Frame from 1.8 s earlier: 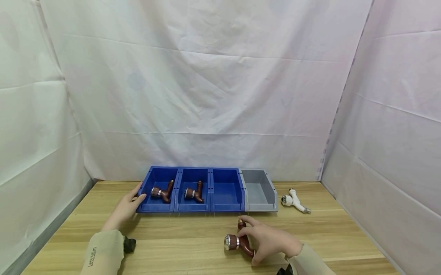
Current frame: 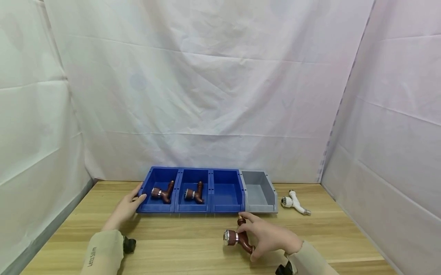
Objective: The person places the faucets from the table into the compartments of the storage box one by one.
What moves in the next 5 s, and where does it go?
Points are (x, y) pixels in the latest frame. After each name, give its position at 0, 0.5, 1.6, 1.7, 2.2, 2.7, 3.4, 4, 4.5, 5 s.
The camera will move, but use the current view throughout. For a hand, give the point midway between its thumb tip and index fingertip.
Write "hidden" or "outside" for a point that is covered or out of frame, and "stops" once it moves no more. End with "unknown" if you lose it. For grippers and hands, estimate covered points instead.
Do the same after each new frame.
brown faucet with chrome trim: (239, 237) (239, 235) (239, 232) (239, 232) (238, 229) (235, 227) (234, 225) (234, 222) (234, 218) (233, 217)
right hand: (244, 250) (243, 248) (243, 245) (243, 245) (242, 241) (238, 238) (237, 236) (237, 234) (237, 230) (234, 228)

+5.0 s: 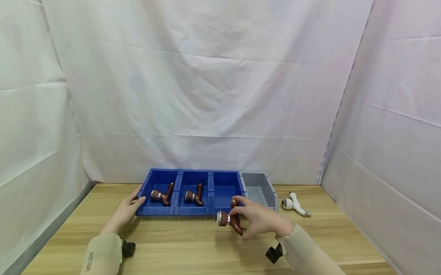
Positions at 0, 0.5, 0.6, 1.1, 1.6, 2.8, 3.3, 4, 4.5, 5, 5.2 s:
brown faucet with chrome trim: (233, 219) (233, 218) (233, 218) (233, 215) (233, 213) (235, 207) (235, 204) (234, 202) (233, 200) stops
right hand: (235, 231) (235, 230) (235, 229) (235, 226) (235, 224) (236, 218) (237, 214) (236, 212) (234, 210) stops

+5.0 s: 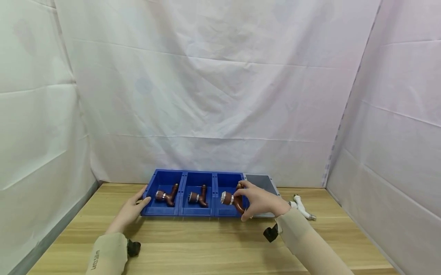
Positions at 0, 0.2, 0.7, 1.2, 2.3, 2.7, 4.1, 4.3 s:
brown faucet with chrome trim: (236, 200) (237, 199) (238, 198) (237, 195) (237, 190) (235, 189) stops
right hand: (237, 210) (237, 209) (238, 207) (238, 205) (236, 199) (235, 197) (233, 195) (233, 195)

